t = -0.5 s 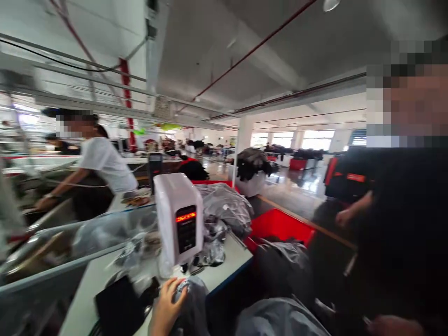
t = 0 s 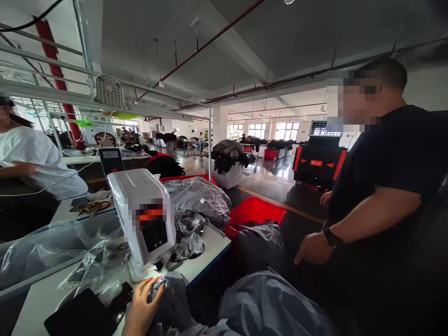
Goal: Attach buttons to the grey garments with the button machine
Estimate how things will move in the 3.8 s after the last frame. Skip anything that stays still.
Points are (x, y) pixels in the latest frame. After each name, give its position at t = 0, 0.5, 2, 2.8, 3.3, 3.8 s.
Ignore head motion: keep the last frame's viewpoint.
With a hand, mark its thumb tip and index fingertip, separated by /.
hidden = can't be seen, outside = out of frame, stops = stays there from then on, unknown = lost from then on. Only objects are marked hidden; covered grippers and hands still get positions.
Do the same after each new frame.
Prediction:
grey garment: (175, 310) outside (171, 332) outside outside outside
left hand: (161, 287)/(160, 281) (156, 287)/(158, 283) (154, 277)/(152, 286) outside outside outside

